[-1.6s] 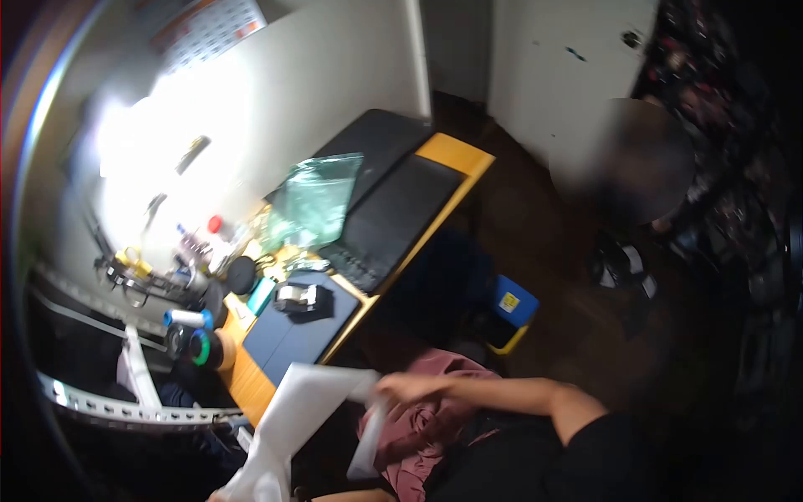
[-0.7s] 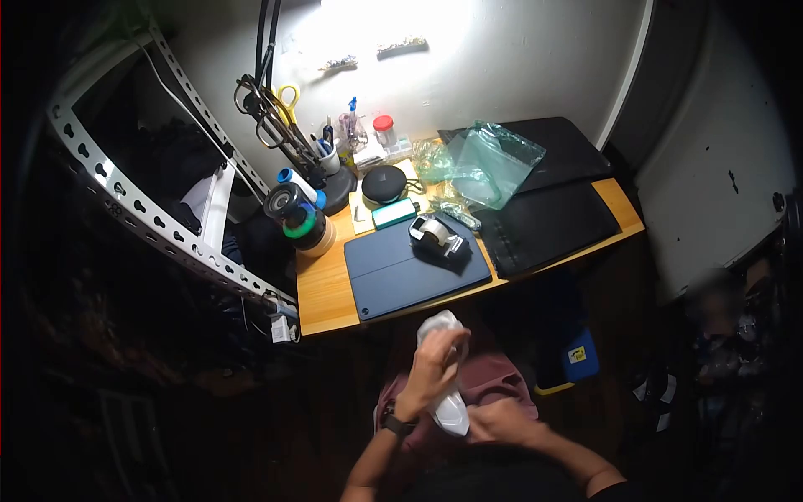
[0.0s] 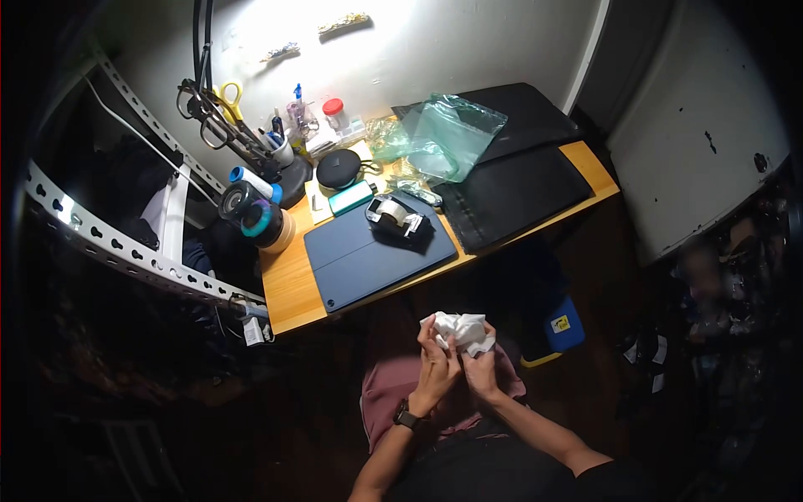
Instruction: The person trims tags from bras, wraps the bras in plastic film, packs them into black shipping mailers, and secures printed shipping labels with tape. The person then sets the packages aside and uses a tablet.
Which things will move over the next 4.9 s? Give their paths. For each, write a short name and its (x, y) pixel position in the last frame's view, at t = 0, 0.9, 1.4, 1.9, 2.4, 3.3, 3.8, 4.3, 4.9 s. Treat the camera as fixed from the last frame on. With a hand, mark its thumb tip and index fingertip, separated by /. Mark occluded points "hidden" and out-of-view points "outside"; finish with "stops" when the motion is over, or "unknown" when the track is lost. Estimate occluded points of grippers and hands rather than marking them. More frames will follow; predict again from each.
white label backing paper: (460, 331) (535, 322) hidden hidden hidden hidden hidden hidden hidden
black tape dispenser: (399, 221) (399, 221) (399, 221) (407, 220) (408, 221) (443, 134) stops
flat green plastic bag: (453, 137) (453, 137) (453, 137) (453, 137) (449, 91) (458, 120) stops
small thread snips: (420, 192) (420, 192) (420, 192) (420, 192) (420, 192) (405, 186) (493, 160) stops
tablet in a blue case: (379, 251) (379, 251) (379, 251) (379, 251) (379, 251) (379, 251) (379, 251) (376, 259) (383, 346)
left hand: (449, 338)/(429, 317) (464, 364)/(471, 321) (417, 242)/(357, 181) (430, 232)/(374, 185) (427, 233)/(374, 189) (383, 243)/(327, 207) (361, 312)/(313, 297) (319, 337)/(324, 311) (307, 381)/(343, 345)
right hand: (459, 343)/(468, 326) (529, 317)/(533, 319) (520, 350)/(519, 336) (492, 209)/(514, 164) (444, 97)/(449, 84) (419, 196)/(418, 181) (425, 253)/(429, 216) (406, 247)/(397, 242) (436, 341)/(436, 324)

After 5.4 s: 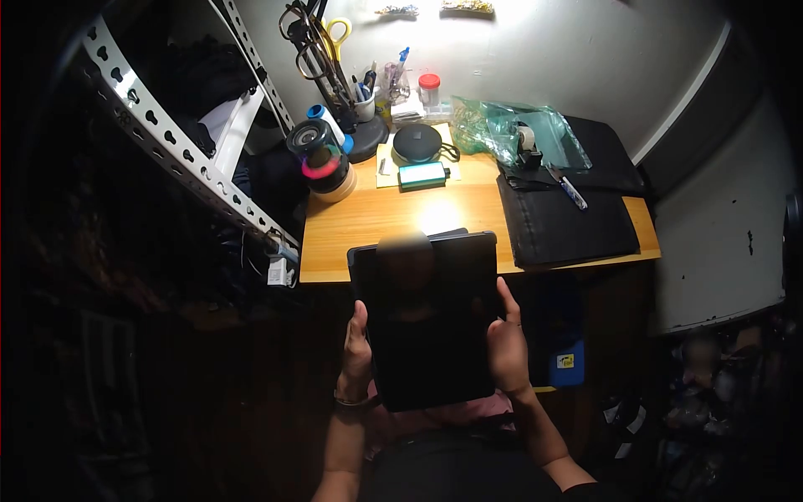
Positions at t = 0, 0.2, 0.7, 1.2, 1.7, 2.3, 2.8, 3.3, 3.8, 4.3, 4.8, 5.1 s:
tablet in a blue case: (429, 321) (428, 321) (434, 323) (435, 324) (431, 324) (439, 329) (440, 334) (420, 320) (425, 324) stops
left hand: (350, 302)/(395, 298) (352, 302)/(397, 302) (358, 302)/(399, 314) (361, 301)/(409, 305) (357, 298)/(403, 299) (371, 308)/(402, 319) (376, 305)/(414, 309) (355, 291)/(392, 288) (359, 295)/(399, 294) (360, 296)/(402, 293) (358, 298)/(402, 296) (355, 301)/(399, 298)
right hand: (490, 325)/(498, 287) (489, 325)/(500, 286) (490, 332)/(504, 287) (457, 374)/(511, 287) (451, 385)/(509, 290) (453, 383)/(510, 298) (502, 329)/(492, 310) (479, 360)/(479, 309) (481, 368)/(481, 314) (480, 367)/(486, 313) (479, 365)/(485, 315) (485, 372)/(483, 318)

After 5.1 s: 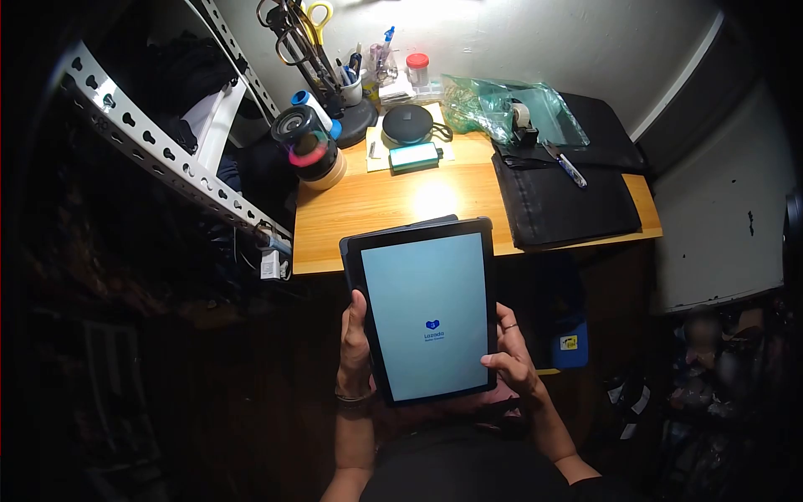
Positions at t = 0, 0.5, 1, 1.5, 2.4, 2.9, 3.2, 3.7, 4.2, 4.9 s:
tablet in a blue case: (425, 312) (427, 314) (427, 318) (433, 324) (441, 323) (442, 326) (441, 325) (443, 326) (436, 324) (441, 335)
left hand: (348, 292)/(394, 286) (349, 295)/(397, 293) (348, 298)/(395, 294) (354, 302)/(405, 294) (370, 299)/(414, 287) (366, 299)/(416, 299) (364, 299)/(416, 296) (365, 300)/(418, 296) (362, 298)/(412, 291) (362, 307)/(413, 300)
right hand: (487, 360)/(483, 303) (484, 364)/(483, 305) (482, 367)/(484, 307) (483, 369)/(490, 310) (432, 373)/(431, 333) (463, 351)/(469, 308) (461, 353)/(463, 314) (452, 360)/(452, 321) (459, 394)/(460, 365) (499, 357)/(505, 308)

